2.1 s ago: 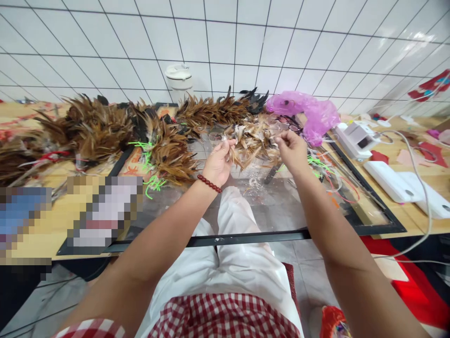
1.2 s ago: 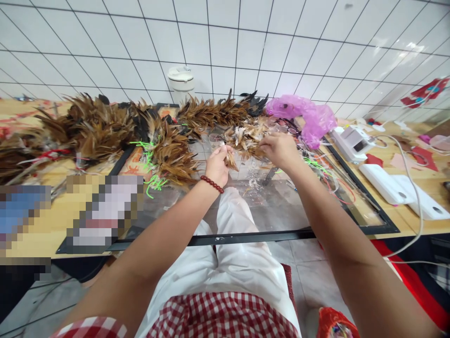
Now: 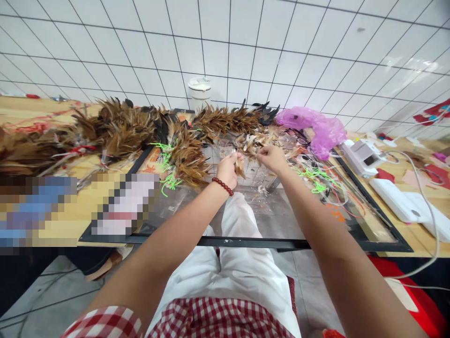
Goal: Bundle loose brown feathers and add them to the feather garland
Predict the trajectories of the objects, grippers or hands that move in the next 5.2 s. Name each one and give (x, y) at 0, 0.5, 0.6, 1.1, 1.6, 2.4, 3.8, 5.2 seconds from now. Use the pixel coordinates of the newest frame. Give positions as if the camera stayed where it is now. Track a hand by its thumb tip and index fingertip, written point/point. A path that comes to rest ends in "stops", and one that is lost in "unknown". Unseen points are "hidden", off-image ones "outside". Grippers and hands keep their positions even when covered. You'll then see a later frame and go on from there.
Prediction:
small bunch of brown feathers: (238, 165) (239, 166) (239, 166) (240, 166) (251, 166) (251, 167) (251, 169) (248, 170)
left hand: (238, 152)/(240, 155) (238, 151)/(240, 156) (239, 150)/(240, 156) (239, 151)/(240, 156) (254, 155)/(256, 161) (256, 154)/(256, 159) (254, 154)/(254, 157) (255, 156)/(255, 162)
right hand: (256, 155)/(258, 158) (272, 160)/(272, 148) (273, 159)/(274, 151) (282, 152)/(282, 157) (269, 161)/(271, 168) (265, 159)/(268, 164) (257, 167)/(253, 167) (279, 174)/(274, 175)

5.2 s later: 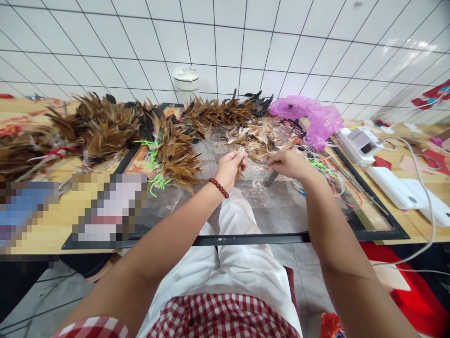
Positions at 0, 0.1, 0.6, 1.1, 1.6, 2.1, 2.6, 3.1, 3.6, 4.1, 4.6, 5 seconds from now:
small bunch of brown feathers: (240, 165) (241, 166) (244, 165) (241, 166) (244, 166) (248, 169) (254, 170) (243, 160) (240, 143) stops
left hand: (247, 150)/(247, 157) (247, 150)/(247, 156) (248, 151)/(249, 155) (242, 152)/(243, 154) (248, 152)/(248, 157) (256, 158)/(255, 163) (262, 159)/(258, 166) (248, 146)/(248, 153) (243, 132)/(242, 137) (244, 133)/(243, 139) (240, 129)/(240, 135) (241, 130)/(240, 136)
right hand: (274, 168)/(269, 169) (271, 168)/(267, 171) (256, 155)/(258, 157) (255, 151)/(256, 152) (254, 153)/(257, 157) (255, 152)/(257, 154) (251, 155)/(256, 159) (289, 157)/(284, 157) (275, 142)/(274, 145) (275, 161)/(276, 159) (271, 133)/(273, 127) (275, 127)/(269, 127)

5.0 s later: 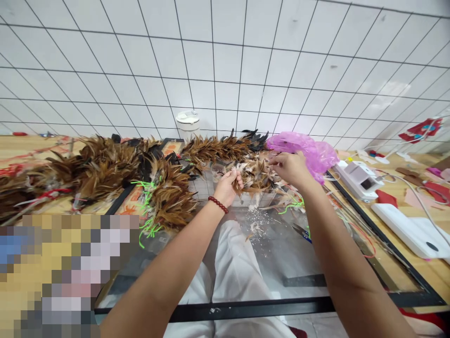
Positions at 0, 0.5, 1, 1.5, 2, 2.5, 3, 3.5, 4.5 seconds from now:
small bunch of brown feathers: (237, 181) (239, 181) (242, 175) (247, 177) (248, 182) (240, 182) (244, 180) (239, 181) (249, 180)
single brown feather: hidden (262, 158) (249, 170) (254, 166) (262, 167) (265, 164) (267, 161) hidden hidden
left hand: (239, 169)/(239, 175) (243, 169)/(244, 175) (243, 161)/(243, 166) (251, 166)/(251, 172) (249, 169)/(250, 173) (237, 165)/(240, 170) (244, 165)/(244, 171) (235, 169)/(238, 172) (251, 167)/(252, 172)
right hand: (273, 166)/(267, 164) (265, 163)/(264, 167) (244, 174)/(249, 179) (255, 166)/(255, 165) (265, 165)/(263, 166) (268, 168)/(267, 169) (271, 154)/(277, 158) (279, 181)/(281, 180) (269, 166)/(264, 169)

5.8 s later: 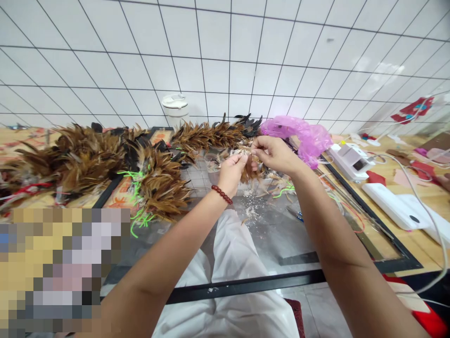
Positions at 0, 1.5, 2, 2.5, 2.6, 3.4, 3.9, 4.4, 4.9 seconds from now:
small bunch of brown feathers: (249, 164) (235, 162) (233, 161) (238, 163) (242, 163) (233, 159) (233, 160) (229, 156) (217, 148)
left hand: (251, 153)/(251, 160) (235, 146)/(237, 156) (234, 148)/(236, 157) (238, 151)/(240, 157) (244, 154)/(245, 159) (234, 148)/(236, 155) (232, 149)/(235, 155) (225, 141)/(228, 150) (208, 125)/(216, 136)
right hand: (253, 153)/(253, 156) (256, 167)/(252, 170) (254, 168)/(249, 171) (257, 151)/(256, 144) (253, 155)/(252, 147) (282, 175)/(280, 175) (274, 174)/(273, 173) (276, 155)/(280, 157) (244, 178)/(251, 176)

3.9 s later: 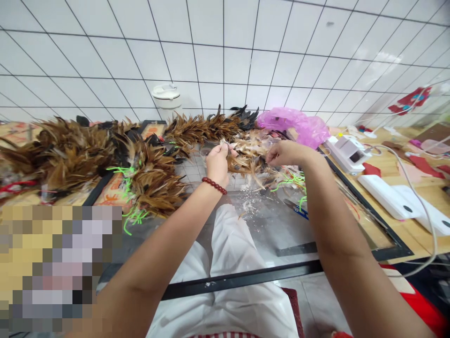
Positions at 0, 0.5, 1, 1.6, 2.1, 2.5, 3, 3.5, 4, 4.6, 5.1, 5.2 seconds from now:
small bunch of brown feathers: (229, 153) (224, 149) (211, 141) (210, 140) (212, 140) (211, 140) (207, 139) (209, 140) (237, 152) (241, 157) (239, 148) (240, 149)
left hand: (227, 142)/(230, 148) (220, 133)/(222, 143) (200, 116)/(210, 128) (199, 116)/(209, 127) (206, 118)/(212, 130) (202, 116)/(211, 127) (192, 115)/(204, 124) (198, 117)/(206, 128) (240, 142)/(240, 151) (252, 146)/(246, 156) (244, 141)/(242, 150) (245, 141)/(243, 150)
right hand: (271, 167)/(269, 166) (273, 148)/(277, 150) (239, 172)/(247, 169) (253, 161)/(251, 158) (241, 185)/(233, 183) (238, 174)/(234, 178) (239, 173)/(236, 173) (241, 175)/(238, 177) (254, 153)/(249, 158) (253, 146)/(248, 151) (257, 140)/(251, 139) (253, 142)/(249, 139)

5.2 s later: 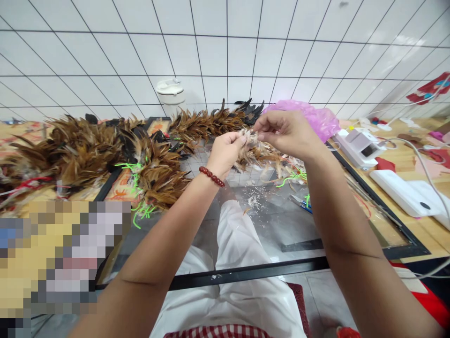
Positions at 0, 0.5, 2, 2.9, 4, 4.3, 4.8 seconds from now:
small bunch of brown feathers: (245, 144) (246, 144) (245, 152) (226, 130) (241, 142) stops
left hand: (251, 135)/(248, 144) (250, 137)/(250, 147) (261, 135)/(255, 144) (232, 118)/(231, 128) (247, 133)/(246, 139) (247, 130)/(244, 136) (250, 133)/(245, 142)
right hand: (259, 136)/(254, 133) (256, 130)/(250, 127) (249, 134)/(248, 133) (238, 158)/(238, 159) (241, 134)/(244, 130) (243, 130)/(247, 133) (246, 130)/(243, 133)

